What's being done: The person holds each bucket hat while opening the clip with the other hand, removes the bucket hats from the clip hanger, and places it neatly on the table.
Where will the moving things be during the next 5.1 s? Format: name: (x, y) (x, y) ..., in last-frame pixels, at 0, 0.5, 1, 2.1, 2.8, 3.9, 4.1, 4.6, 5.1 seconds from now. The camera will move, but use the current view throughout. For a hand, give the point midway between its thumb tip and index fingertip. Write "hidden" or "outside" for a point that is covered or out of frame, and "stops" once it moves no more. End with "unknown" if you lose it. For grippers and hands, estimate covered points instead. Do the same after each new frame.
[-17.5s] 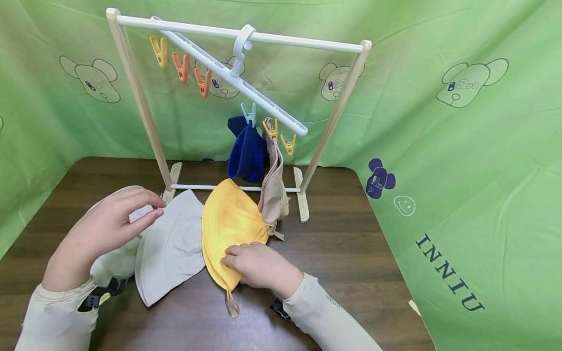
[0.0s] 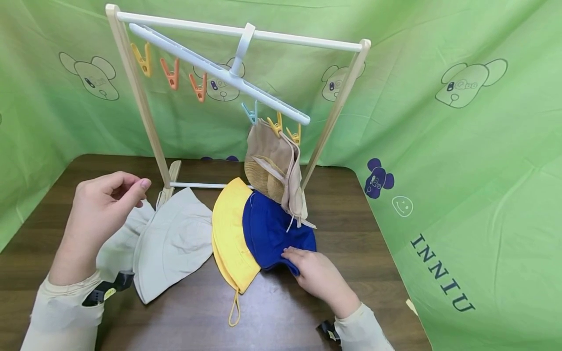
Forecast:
navy blue bucket hat: (275, 232) (281, 232) (282, 234) (279, 239) (278, 240) (284, 245) stops
left hand: (160, 188) (158, 187) (159, 188) (165, 191) (169, 192) (171, 194) (174, 196) (201, 202) (245, 174)
right hand: (302, 261) (316, 255) (315, 261) (301, 279) (301, 264) (330, 201) (334, 196) (326, 193) (324, 192)

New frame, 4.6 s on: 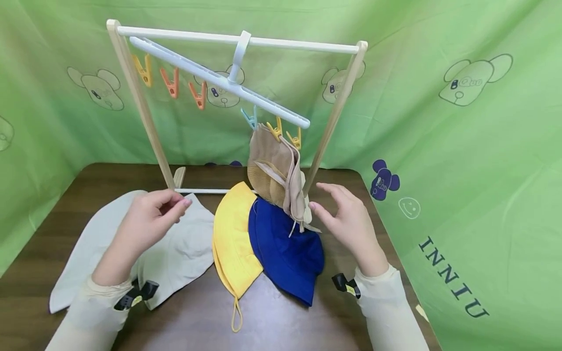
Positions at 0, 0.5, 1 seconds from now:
left hand: (202, 207) (244, 179) (267, 150)

